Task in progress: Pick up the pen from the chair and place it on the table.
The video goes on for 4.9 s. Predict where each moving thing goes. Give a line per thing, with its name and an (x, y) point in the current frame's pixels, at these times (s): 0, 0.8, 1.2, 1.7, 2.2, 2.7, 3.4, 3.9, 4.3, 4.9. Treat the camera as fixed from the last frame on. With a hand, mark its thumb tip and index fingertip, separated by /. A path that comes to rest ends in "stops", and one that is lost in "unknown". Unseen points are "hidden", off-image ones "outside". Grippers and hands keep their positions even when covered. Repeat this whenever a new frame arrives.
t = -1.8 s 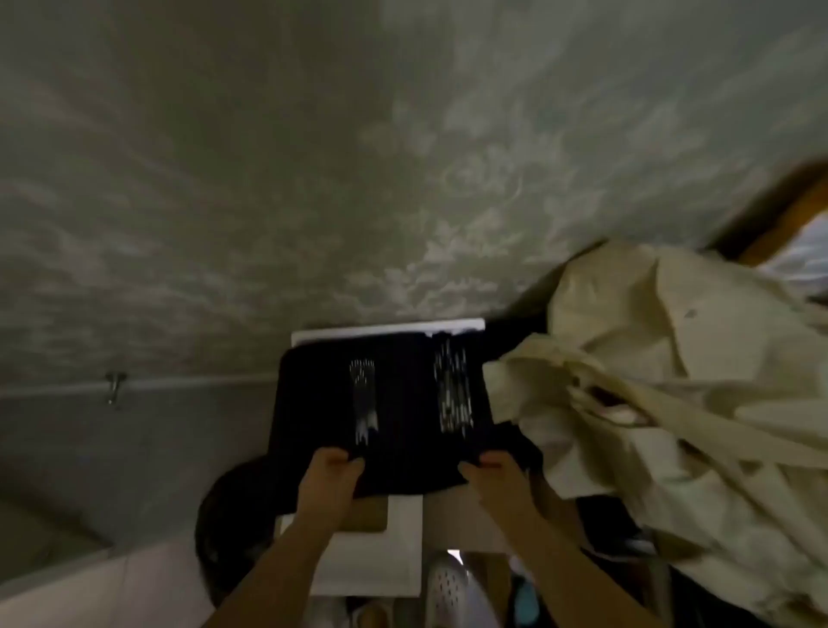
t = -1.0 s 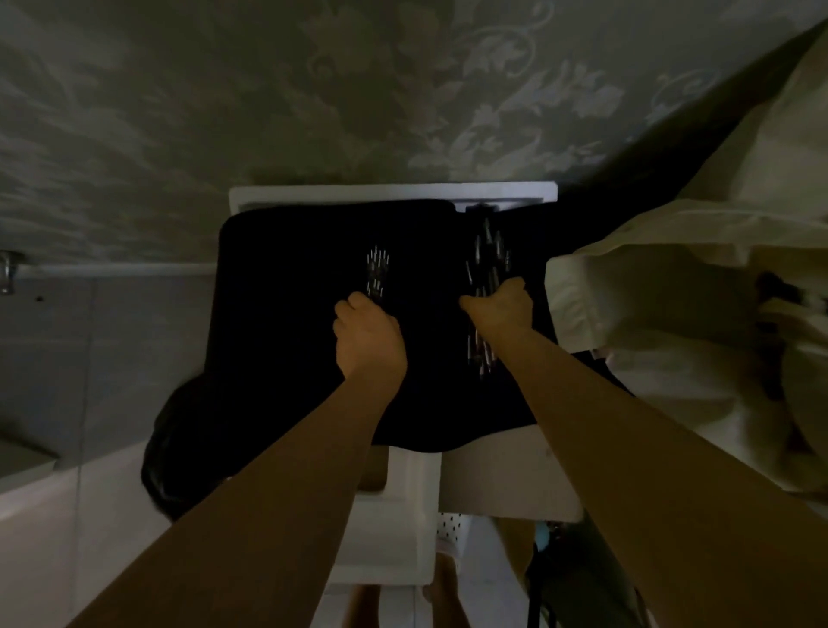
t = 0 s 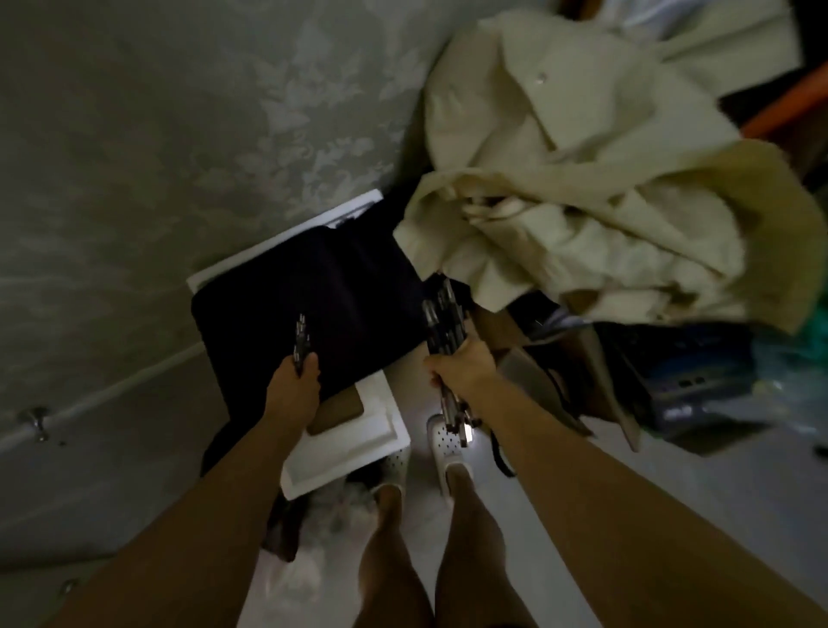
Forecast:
bunch of thin ink refills: (300, 356) (632, 556) outside outside outside outside outside outside outside outside
bunch of gel pens: (449, 360) outside outside outside outside outside outside outside outside outside
left hand: (312, 353)/(319, 370) (637, 550)/(607, 567) outside outside outside outside outside outside outside outside
right hand: (431, 366)/(438, 366) outside outside outside outside outside outside outside outside outside

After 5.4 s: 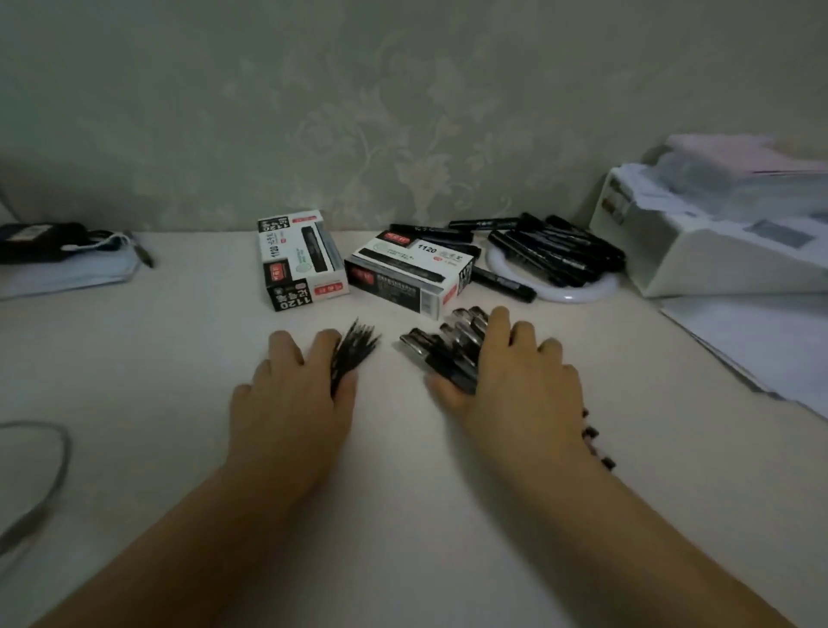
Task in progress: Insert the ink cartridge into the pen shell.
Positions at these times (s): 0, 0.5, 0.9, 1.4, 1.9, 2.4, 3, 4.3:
bunch of thin ink refills: (343, 363) (207, 374) (248, 388) (165, 382) stops
bunch of gel pens: (472, 369) (482, 395) (520, 402) stops
gel pen with black grip: hidden hidden (404, 350) (331, 371) (292, 389) (300, 383) (290, 377) (305, 385)
clear pen cap with black clip: hidden hidden (372, 339) (367, 353) (339, 375) (345, 373) (368, 401) (360, 409)
small silver pen tip cone: hidden hidden hidden hidden hidden hidden (325, 369) (337, 385)
left hand: (349, 364)/(329, 331) (260, 396)/(251, 353) (289, 358)/(256, 335) (319, 378)/(337, 352) (316, 390)/(324, 379) (325, 381)/(334, 371) (313, 376)/(310, 364) (327, 384)/(335, 379)
right hand: (429, 371)/(500, 313) (431, 385)/(444, 366) (396, 360)/(412, 353) (369, 328)/(367, 341) (329, 374)/(337, 379) (333, 370)/(343, 376) (370, 385)/(376, 382) (349, 382)/(343, 374)

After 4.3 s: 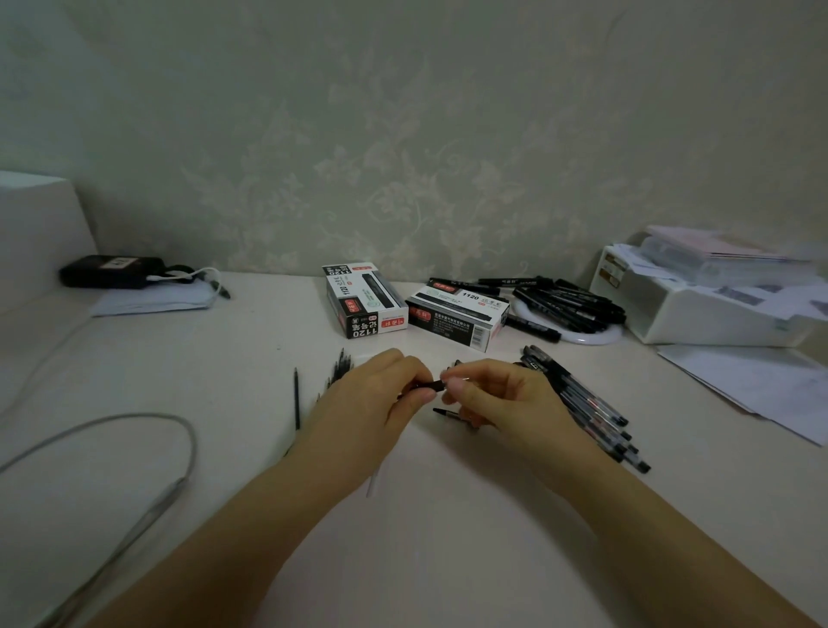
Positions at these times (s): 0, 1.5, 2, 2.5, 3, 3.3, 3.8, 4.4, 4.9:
bunch of gel pens: (582, 408) (513, 414) (549, 398) stops
gel pen with black grip: (411, 387) (409, 396) (425, 388) (373, 400) (365, 418) (356, 360) (394, 387) (398, 390) (399, 395)
small silver pen tip cone: (442, 385) (453, 428) stops
thin black ink refill: hidden (443, 382) (480, 358) (565, 377) (578, 396) (589, 412) stops
thin black ink refill: hidden hidden hidden hidden (384, 423) (388, 387) (501, 346) (491, 355) (438, 373)
left hand: (433, 385)/(433, 384) (424, 390)/(447, 370) (438, 386)/(449, 377) (396, 388)/(397, 390) (393, 418)/(367, 428) (401, 351)/(386, 375) (428, 362)/(449, 371) (440, 374)/(462, 375) (439, 377)/(452, 373)
right hand: (447, 385)/(440, 381) (503, 375)/(545, 365) (502, 340)/(482, 340) (559, 375)/(561, 378) (502, 357)/(492, 354) (432, 375)/(426, 377) (524, 333)/(499, 336) (522, 332)/(500, 339) (436, 376)/(424, 373)

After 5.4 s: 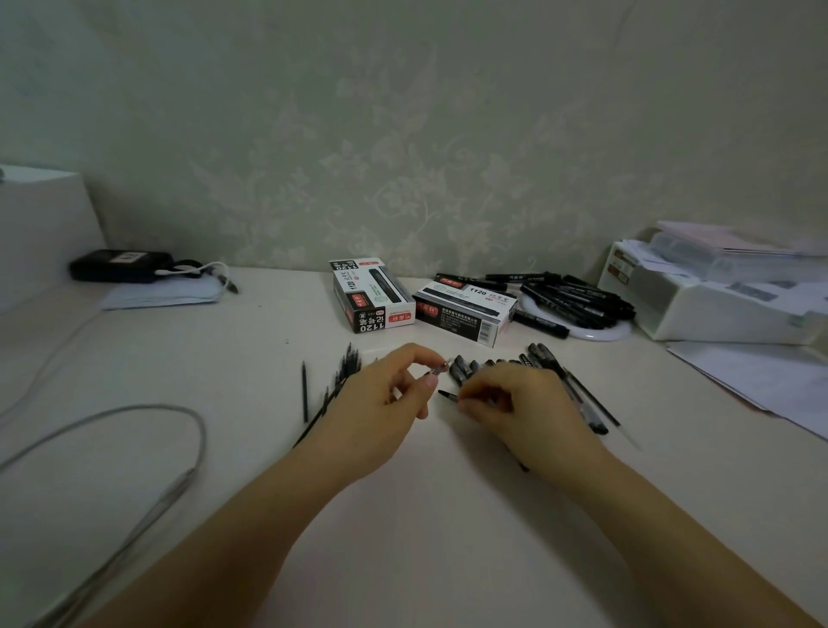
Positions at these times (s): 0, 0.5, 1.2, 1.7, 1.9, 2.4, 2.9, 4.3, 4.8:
gel pen with black grip: (408, 383) (415, 388) (416, 398) (408, 397) (415, 398) (410, 396) (409, 392) (401, 386) (305, 340)
clear pen cap with black clip: (449, 396) (449, 396) hidden hidden hidden hidden hidden (455, 386) (327, 320)
small silver pen tip cone: (462, 408) (457, 373) (460, 396) (453, 393) (458, 395) (455, 393) (454, 391) (440, 385) hidden
left hand: (436, 373)/(452, 367) (444, 381)/(461, 379) (450, 395)/(463, 387) (443, 394)/(451, 385) (446, 396)/(457, 390) (445, 393)/(453, 387) (445, 394)/(450, 386) (431, 383)/(431, 383) (313, 332)/(305, 335)
right hand: (460, 401)/(454, 399) (464, 369)/(458, 361) (459, 364)/(465, 409) (450, 387)/(454, 389) (460, 369)/(456, 400) (453, 379)/(452, 392) (456, 368)/(456, 400) (449, 383)/(441, 377) (478, 368)/(470, 352)

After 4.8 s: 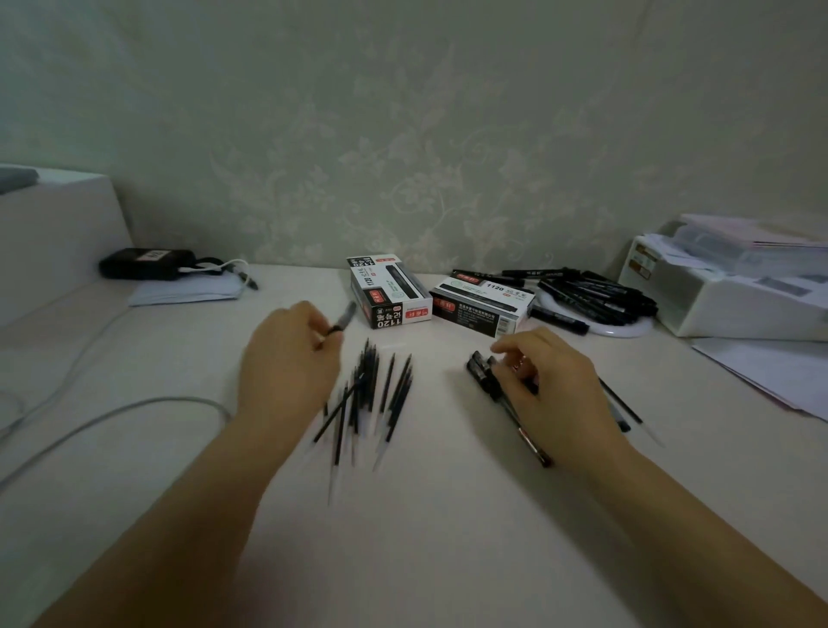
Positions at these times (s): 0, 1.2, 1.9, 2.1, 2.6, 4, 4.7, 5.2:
gel pen with black grip: (326, 334) (299, 400) stops
clear pen cap with black clip: (347, 315) (313, 361) stops
gel pen with black grip: (510, 408) (403, 397) (433, 382) (412, 375) (421, 389) (430, 383) (425, 384) (417, 385)
clear pen cap with black clip: hidden (427, 328) (475, 362) (471, 358) (460, 413) (470, 406) stops
small silver pen tip cone: hidden hidden hidden (439, 357) (456, 378) (471, 376) (497, 360) (464, 420)
left hand: (333, 327)/(325, 330) (428, 349)/(452, 364) (471, 372)/(465, 381) (455, 373)/(432, 363) (443, 385)/(444, 375) (455, 381)/(460, 378) (447, 376)/(467, 369) (435, 371)/(457, 366)
right hand: (497, 364)/(489, 347) (461, 351)/(458, 373) (470, 358)/(473, 369) (479, 357)/(489, 358) (459, 393)/(464, 394) (464, 379)/(463, 371) (496, 354)/(494, 354) (463, 416)/(452, 414)

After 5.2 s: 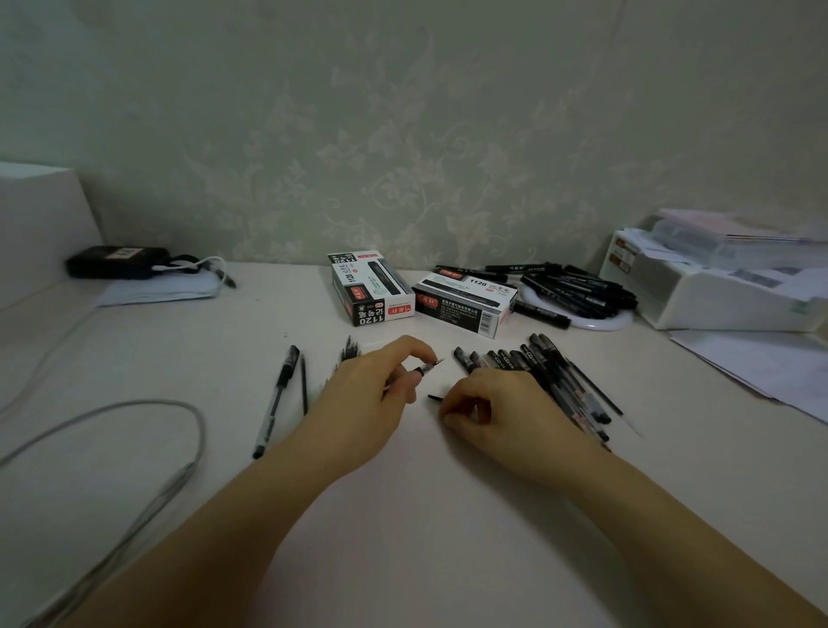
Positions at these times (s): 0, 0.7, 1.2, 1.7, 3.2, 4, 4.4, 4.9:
gel pen with black grip: (399, 382) (423, 379) (389, 382) (340, 370) (403, 379) (403, 379) (404, 380) (409, 386)
small silver pen tip cone: (446, 417) (452, 417) (452, 417) (452, 417) (452, 417) (452, 417) (454, 408) (451, 375)
thin black ink refill: (431, 365) (461, 354) (582, 356) (575, 365) hidden (594, 401) stops
thin black ink refill: hidden hidden hidden hidden (513, 336) (444, 361) (440, 366) (439, 379)
left hand: (417, 367)/(439, 362) (443, 371)/(472, 340) (411, 372)/(421, 360) (367, 368)/(349, 372) (433, 364)/(449, 370) (433, 364)/(450, 368) (429, 367)/(444, 372) (438, 375)/(449, 379)
right hand: (446, 413)/(435, 410) (456, 360)/(443, 359) (585, 350)/(581, 359) (581, 359)/(584, 374) (545, 313)/(520, 326) (436, 376)/(439, 368) (452, 399)/(445, 398) (451, 375)/(447, 368)

